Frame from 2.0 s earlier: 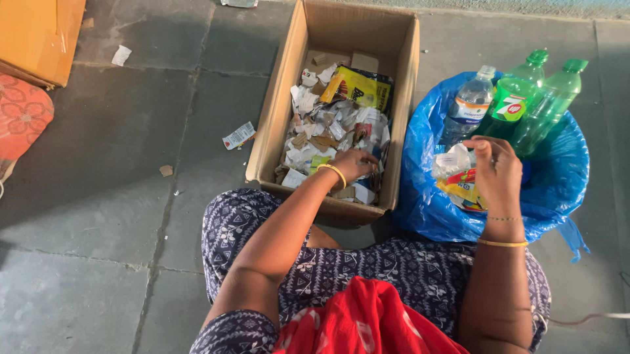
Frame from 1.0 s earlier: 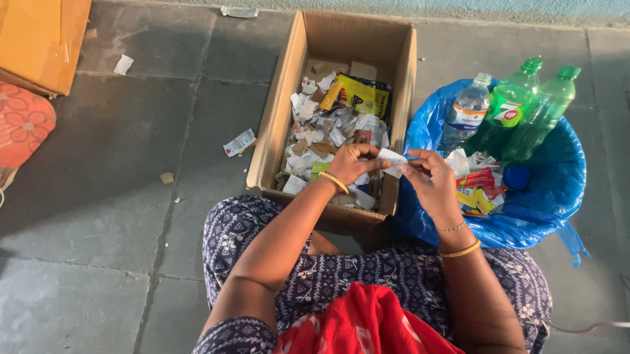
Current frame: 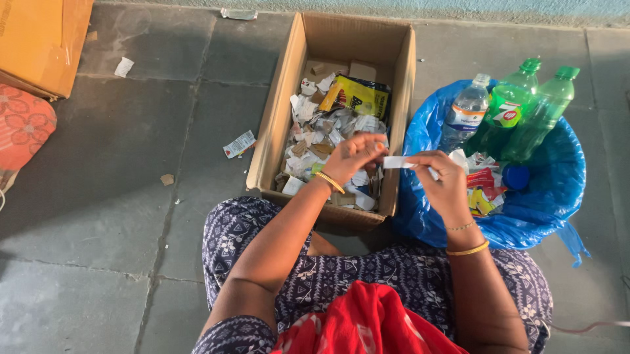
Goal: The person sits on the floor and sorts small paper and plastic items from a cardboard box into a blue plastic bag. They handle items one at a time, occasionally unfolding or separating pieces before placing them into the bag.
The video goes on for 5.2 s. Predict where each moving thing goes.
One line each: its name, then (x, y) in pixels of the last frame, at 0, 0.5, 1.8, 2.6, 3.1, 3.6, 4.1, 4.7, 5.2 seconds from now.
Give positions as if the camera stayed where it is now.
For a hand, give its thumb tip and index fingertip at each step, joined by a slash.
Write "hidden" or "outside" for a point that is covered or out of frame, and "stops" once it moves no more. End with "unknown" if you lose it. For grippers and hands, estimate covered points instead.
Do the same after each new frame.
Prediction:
white paper slip: (397, 162) (410, 162) hidden hidden hidden hidden hidden hidden hidden
folded white paper scrap: hidden hidden (398, 159) (389, 172) (395, 170) hidden hidden hidden hidden
white receipt piece: hidden hidden hidden hidden hidden hidden hidden (381, 170) (439, 149)
left hand: (374, 149)/(381, 143) (381, 168)/(382, 164) (386, 168)/(392, 162) (383, 167)/(390, 162) (390, 176)/(395, 160) (350, 179)/(365, 163) (349, 178)/(364, 163) (364, 155)/(367, 150) (330, 134)/(322, 118)
right hand: (418, 166)/(410, 161) (419, 170)/(422, 162) (406, 167)/(409, 163) (397, 172)/(396, 165) (395, 172)/(396, 168) (467, 156)/(479, 141) (441, 158)/(449, 144) (387, 181)/(387, 169) (446, 153)/(453, 152)

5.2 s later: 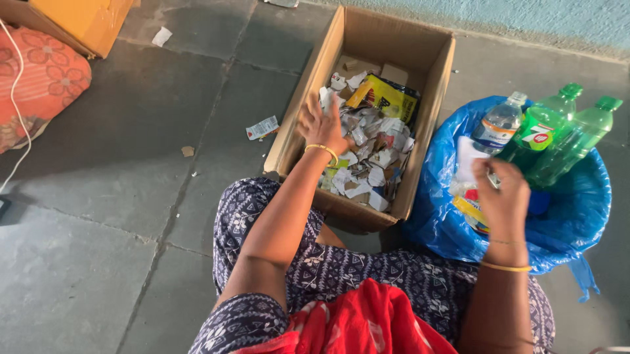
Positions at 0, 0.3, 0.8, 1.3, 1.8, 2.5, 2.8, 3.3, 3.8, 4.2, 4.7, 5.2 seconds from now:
white receipt piece: (470, 159) (467, 195) stops
small brown cardboard scrap: hidden hidden hidden (372, 144) (399, 155) hidden hidden hidden hidden hidden hidden hidden
brown cardboard strip: hidden hidden hidden hidden hidden hidden (380, 138) (402, 158) (497, 204) stops
clear plastic piece: hidden hidden hidden hidden hidden hidden hidden hidden (390, 130) (393, 124) (417, 136) (496, 162)
left hand: (358, 131)/(352, 113) (343, 144)/(353, 138) (342, 159)/(348, 148) (374, 146)/(373, 138) (391, 163)/(392, 157) (349, 165)/(351, 152) (383, 143)/(380, 126) (392, 166)/(400, 152) (382, 171)/(391, 138) (381, 146)/(382, 130) (384, 135)/(390, 132) (364, 127)/(337, 102)
right hand: (475, 165)/(482, 165) (479, 168)/(492, 162) (467, 168)/(478, 159) (454, 169)/(465, 161) (391, 191)/(407, 157) (482, 162)/(489, 166) (472, 166)/(477, 167) (409, 187)/(416, 164) (516, 164)/(519, 167) (497, 164)/(503, 165) (454, 177)/(458, 162) (540, 163)/(522, 168)

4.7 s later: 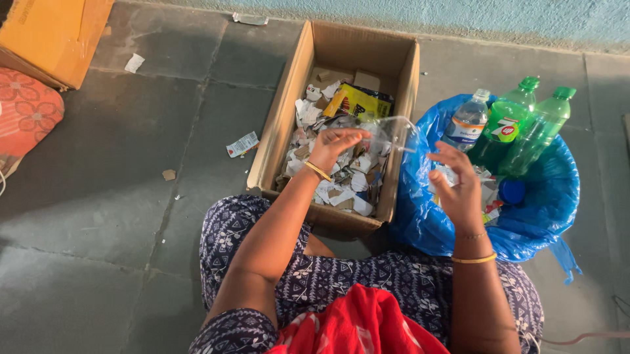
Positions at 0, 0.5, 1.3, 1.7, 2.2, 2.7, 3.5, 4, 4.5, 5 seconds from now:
clear plastic piece: (391, 135) (468, 154) hidden hidden hidden hidden hidden hidden hidden hidden
tan cardboard scrap: hidden hidden hidden (380, 130) (428, 152) (449, 184) stops
left hand: (359, 136)/(365, 133) (341, 130)/(312, 108) (356, 157)/(357, 142) (362, 142)/(368, 128) (382, 179)/(394, 160) (378, 164)/(379, 157) (375, 165)/(375, 132) (363, 165)/(369, 154) (370, 176)/(375, 173) (365, 158)/(355, 147)
right hand: (427, 171)/(431, 156) (507, 151)/(492, 157) (465, 154)/(467, 155) (446, 159)/(449, 159) (436, 164)/(434, 160) (456, 158)/(458, 157) (449, 166)/(448, 166) (474, 161)/(481, 153) (465, 161)/(469, 154) (459, 162)/(464, 154)

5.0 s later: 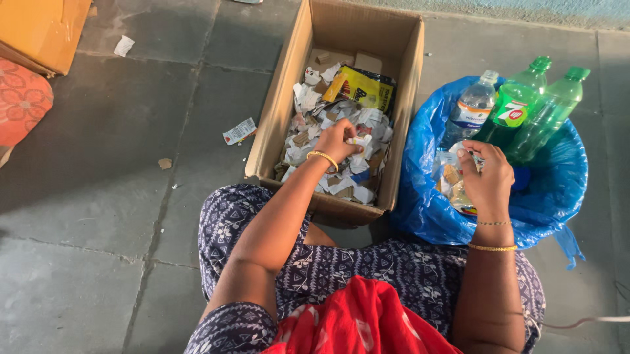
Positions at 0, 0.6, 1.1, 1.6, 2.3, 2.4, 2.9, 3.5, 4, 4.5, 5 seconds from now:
crumpled white paper scrap: (358, 144) (365, 149) (413, 167) (471, 166) (471, 166) (471, 166) hidden hidden hidden hidden hidden
off-white textured square wrapper: hidden hidden hidden (342, 91) (344, 85) (367, 89) (430, 151) (457, 185) stops
small white paper scrap: hidden hidden hidden hidden hidden hidden hidden hidden hidden (353, 137) (386, 153)
left hand: (363, 150)/(353, 138) (368, 143)/(371, 130) (383, 155)/(384, 140) (364, 116)/(348, 96) (352, 109)/(342, 90) (355, 96)/(351, 82) (357, 137)/(359, 125) (349, 168)/(347, 155) (347, 171)/(346, 161) (353, 139)/(345, 132) (378, 149)/(382, 149)
right hand: (460, 152)/(466, 144) (448, 155)/(452, 147) (432, 163)/(426, 163) (491, 149)/(486, 159) (498, 149)/(490, 155) (493, 150)/(491, 154) (456, 151)/(447, 150) (471, 157)/(480, 161) (465, 157)/(474, 159) (461, 157)/(469, 158) (380, 196)/(387, 162)

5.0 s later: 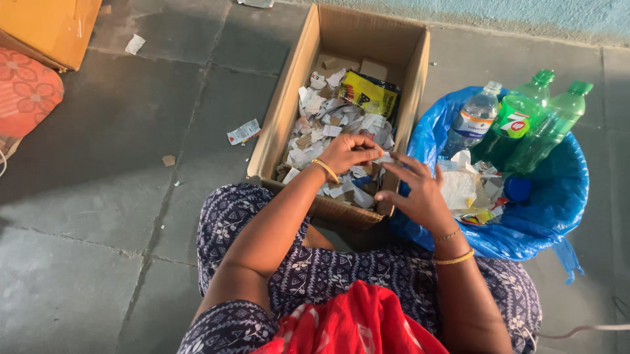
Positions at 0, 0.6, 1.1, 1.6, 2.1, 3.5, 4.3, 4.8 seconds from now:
brown cardboard piece: hidden hidden hidden (387, 160) (455, 161) stops
left hand: (377, 153)/(380, 152) (358, 177)/(364, 172) (363, 173)/(362, 174) (374, 155)/(379, 155) (359, 190)/(360, 185) (350, 182)/(360, 171) (374, 167)/(376, 145) (369, 166)/(381, 152)
right hand: (376, 198)/(385, 166) (461, 162)/(465, 168) (442, 163)/(446, 170) (388, 183)/(394, 162) (483, 152)/(489, 153) (467, 159)/(475, 167) (376, 188)/(382, 167) (375, 188)/(385, 166)

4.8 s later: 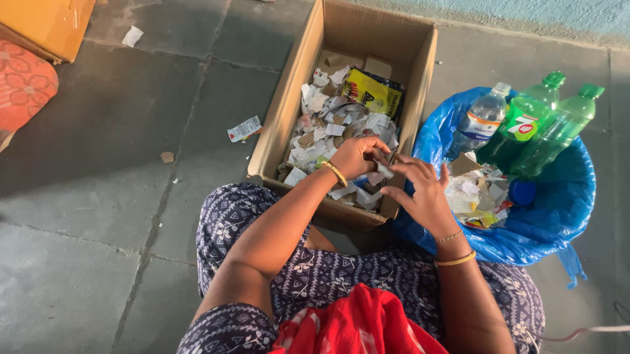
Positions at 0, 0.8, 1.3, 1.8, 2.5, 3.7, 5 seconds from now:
grey paper scrap: (384, 168) (429, 172) (458, 174) hidden hidden hidden hidden
yellow and black packet: (374, 91) (374, 91) (374, 91) (374, 91) (374, 91) (350, 120) (409, 135)
left hand: (375, 167)/(387, 154) (382, 160)/(391, 131) (355, 157)/(361, 137) (357, 170)/(362, 166) (378, 178)/(383, 167) (353, 145)/(341, 112) (374, 138)/(385, 137)
right hand: (382, 191)/(392, 168) (396, 185)/(401, 171) (474, 160)/(476, 163) (451, 173)/(451, 174) (412, 180)/(416, 178) (430, 172)/(437, 169) (396, 175)/(407, 155)

